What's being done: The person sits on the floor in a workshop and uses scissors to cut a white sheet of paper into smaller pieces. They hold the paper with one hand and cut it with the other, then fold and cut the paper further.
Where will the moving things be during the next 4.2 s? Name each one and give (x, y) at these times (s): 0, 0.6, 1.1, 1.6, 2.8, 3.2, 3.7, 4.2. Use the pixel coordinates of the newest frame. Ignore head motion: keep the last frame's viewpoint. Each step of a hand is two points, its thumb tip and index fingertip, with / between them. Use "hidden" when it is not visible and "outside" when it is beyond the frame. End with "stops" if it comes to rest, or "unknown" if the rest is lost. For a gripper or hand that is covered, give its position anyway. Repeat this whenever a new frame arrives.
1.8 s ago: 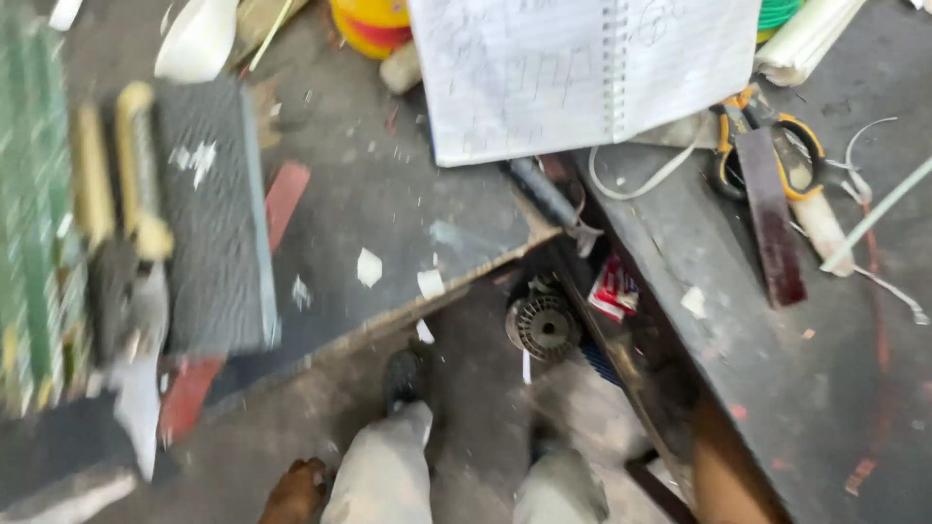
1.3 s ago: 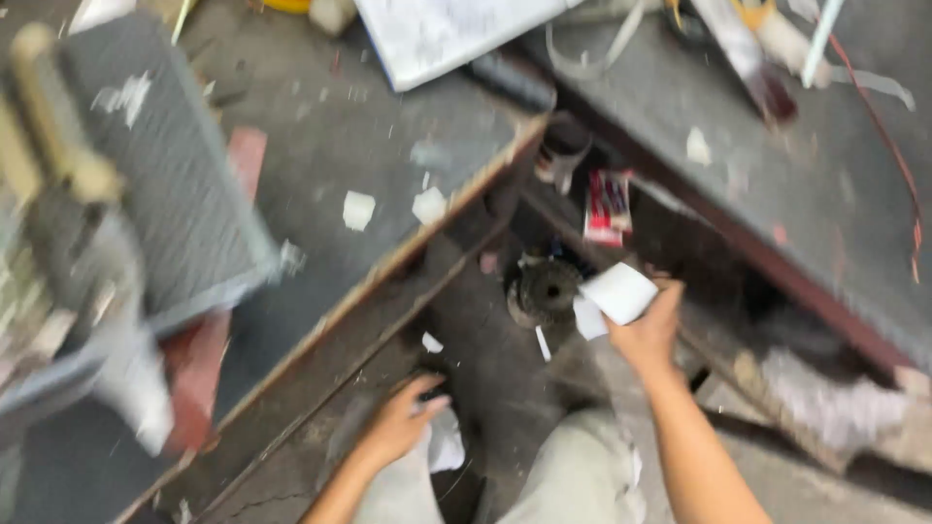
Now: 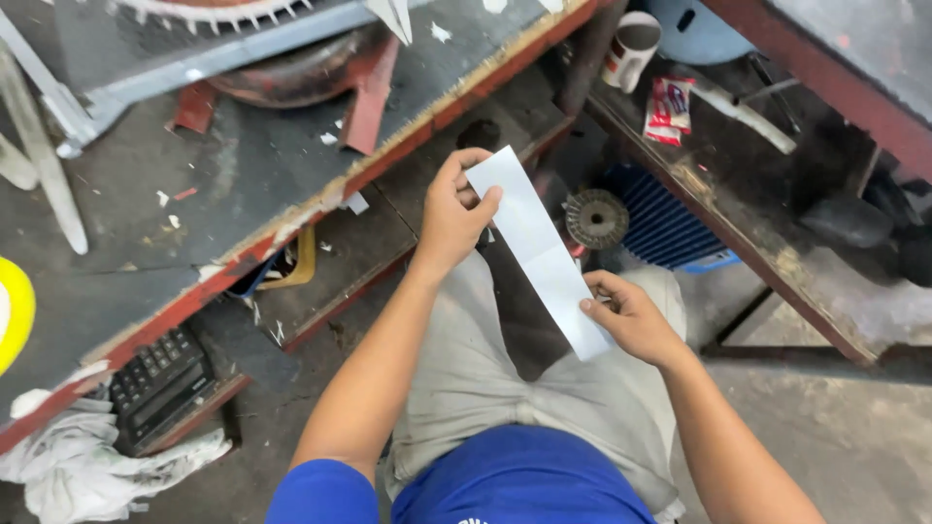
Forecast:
white paper strip: (537, 252) (524, 247) (539, 263) (526, 243) (671, 52) (712, 10) outside outside
left hand: (495, 190)/(489, 162) (438, 177)/(436, 173) (458, 187)/(453, 186) (500, 213)/(486, 180) (678, 52)/(659, 42) outside outside outside
right hand: (581, 301)/(567, 287) (586, 286)/(577, 282) (598, 304)/(588, 301) (600, 285)/(589, 251) outside outside outside outside

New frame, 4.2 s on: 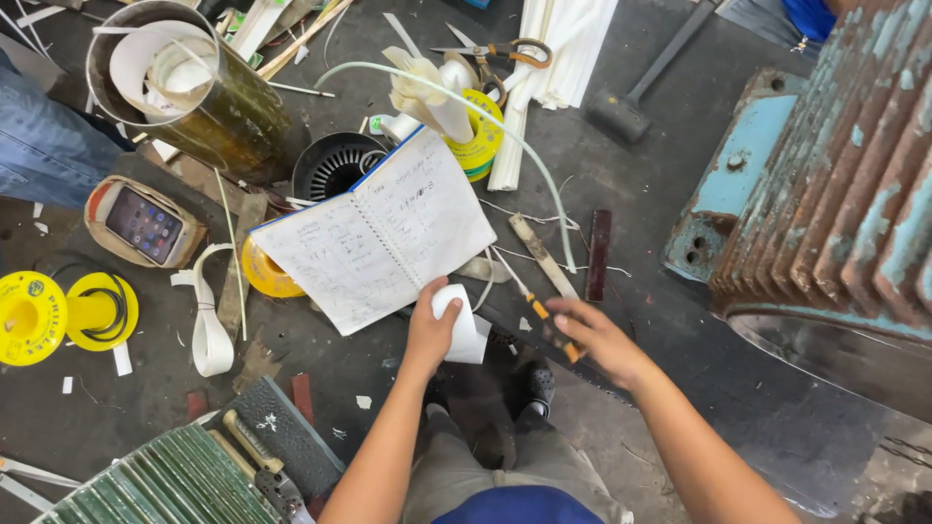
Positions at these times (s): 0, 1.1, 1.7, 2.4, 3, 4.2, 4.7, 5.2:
white paper strip: (460, 325) (445, 444) (480, 452) outside (456, 503) (457, 518) (441, 501) (440, 511)
orange and black scissors: (539, 309) (494, 488) (529, 453) (525, 518) (508, 505) (514, 500) outside outside
left hand: (457, 299)/(444, 280) (458, 458)/(450, 406) (483, 471)/(473, 425) outside outside/(448, 482) outside/(455, 506) (443, 523)/(432, 493) outside/(427, 503)
right hand: (557, 320)/(546, 307) outside/(468, 515) (506, 484)/(513, 456) outside outside/(488, 513) outside/(493, 511) outside outside

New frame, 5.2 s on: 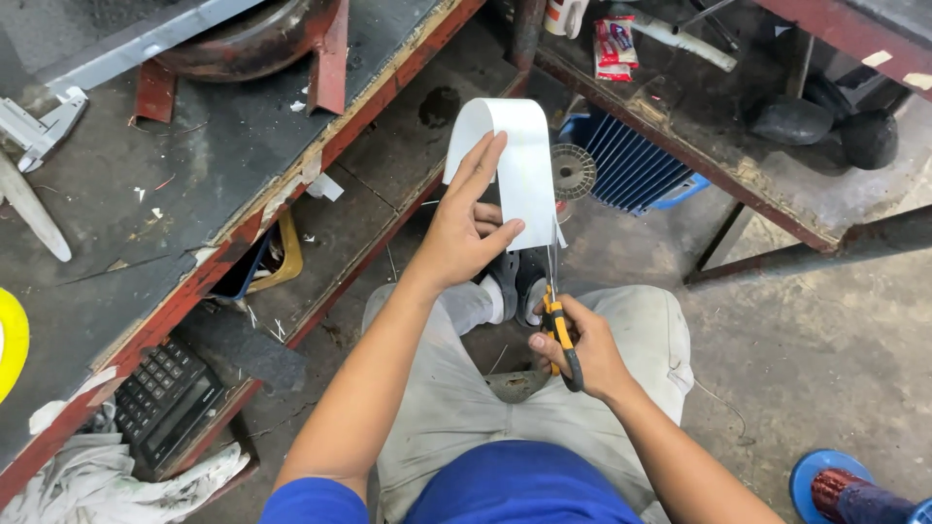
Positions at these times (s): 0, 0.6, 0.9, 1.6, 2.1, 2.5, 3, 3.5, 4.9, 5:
white paper strip: (518, 167) (525, 168) (526, 169) (526, 167) (528, 165) (528, 168) (532, 175) (536, 174) (545, 171) (546, 170)
orange and black scissors: (556, 309) (553, 298) (553, 295) (554, 295) (554, 293) (553, 294) (549, 297) (554, 290) (557, 282) (559, 282)
left hand: (513, 223)/(503, 140) (519, 225)/(504, 142) (519, 225)/(505, 141) (520, 225)/(504, 141) (520, 223)/(504, 139) (524, 224)/(505, 142) (530, 210)/(536, 155) (531, 226)/(522, 146) (536, 212)/(530, 138) (538, 215)/(533, 140)
right hand: (527, 337)/(531, 315) (524, 330)/(533, 311) (524, 329)/(534, 310) (525, 326)/(535, 311) (527, 322)/(538, 309) (526, 321)/(537, 309) (523, 325)/(533, 310) (525, 313)/(536, 301) (528, 306)/(538, 294) (529, 304)/(540, 291)

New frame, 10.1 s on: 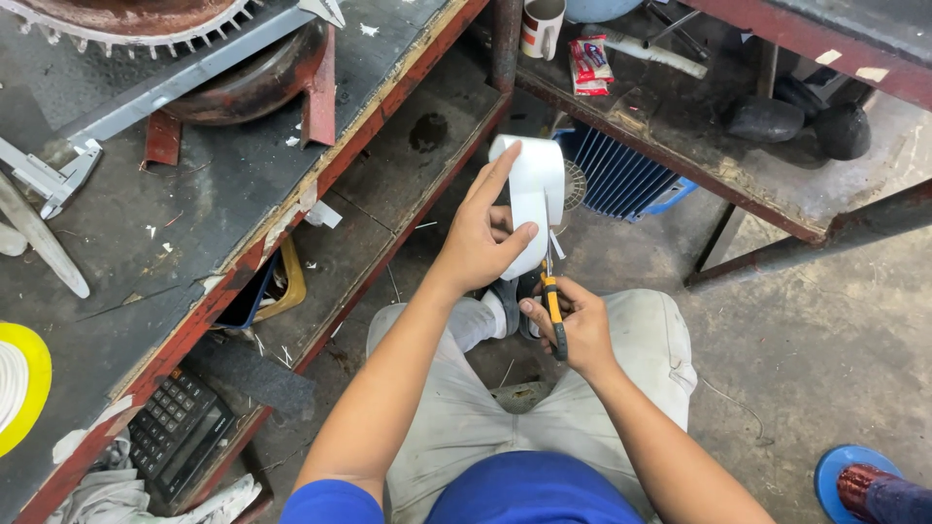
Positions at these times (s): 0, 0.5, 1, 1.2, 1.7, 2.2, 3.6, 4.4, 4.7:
white paper strip: (533, 196) (531, 187) (542, 192) (540, 192) (539, 193) (545, 204) (540, 215) (529, 232) (539, 240)
orange and black scissors: (549, 279) (546, 284) (552, 273) (551, 273) (551, 277) (556, 276) (551, 282) (585, 305) (586, 297)
left hand: (530, 225)/(518, 149) (523, 202)/(525, 153) (530, 228)/(525, 158) (528, 228)/(521, 159) (532, 231)/(525, 160) (540, 240)/(535, 168) (529, 220)/(536, 179) (520, 241)/(550, 184) (531, 251)/(574, 197)
right hand: (523, 302)/(532, 296) (523, 305)/(530, 299) (525, 295)/(535, 289) (523, 296)/(533, 291) (525, 298)/(534, 294) (527, 292)/(536, 291) (528, 307)/(534, 303) (578, 346)/(581, 329) (575, 334)/(577, 316)

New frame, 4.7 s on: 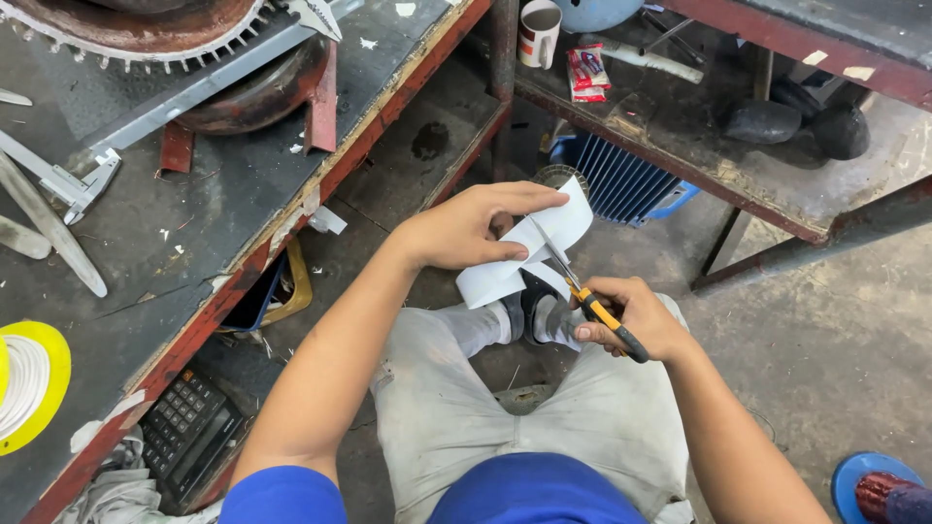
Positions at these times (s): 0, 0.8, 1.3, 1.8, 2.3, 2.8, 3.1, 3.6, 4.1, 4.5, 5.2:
white paper strip: (533, 239) (535, 239) (534, 240) (531, 240) (510, 240) (491, 164) (498, 160) (548, 219) (534, 245) (527, 242) (463, 257)
orange and black scissors: (582, 295) (572, 303) (571, 299) (572, 297) (627, 273) outside (616, 155) (587, 207) (587, 216) (581, 218) (523, 295)
white paper offcut with a thin tail: hidden hidden hidden hidden (564, 151) (517, 97) (534, 92) (564, 178) (455, 126) (426, 118) (426, 118)
left hand: (526, 249)/(566, 196) (528, 250)/(577, 205) (530, 249)/(580, 206) (532, 254)/(586, 203) (521, 234)/(538, 146) (499, 172)/(485, 87) (510, 168)/(507, 57) (562, 214)/(556, 152) (449, 125)/(446, 94) (485, 193)/(491, 186) (468, 222)/(472, 218)
right hand: (572, 332)/(574, 315) (558, 339)/(560, 315) (555, 333)/(560, 313) (554, 328)/(562, 311) (597, 308)/(608, 272) (745, 31)/outside (577, 201)/(588, 167) (557, 224)/(568, 213) (555, 241)/(563, 225) (549, 240)/(559, 224) (512, 341)/(509, 305)

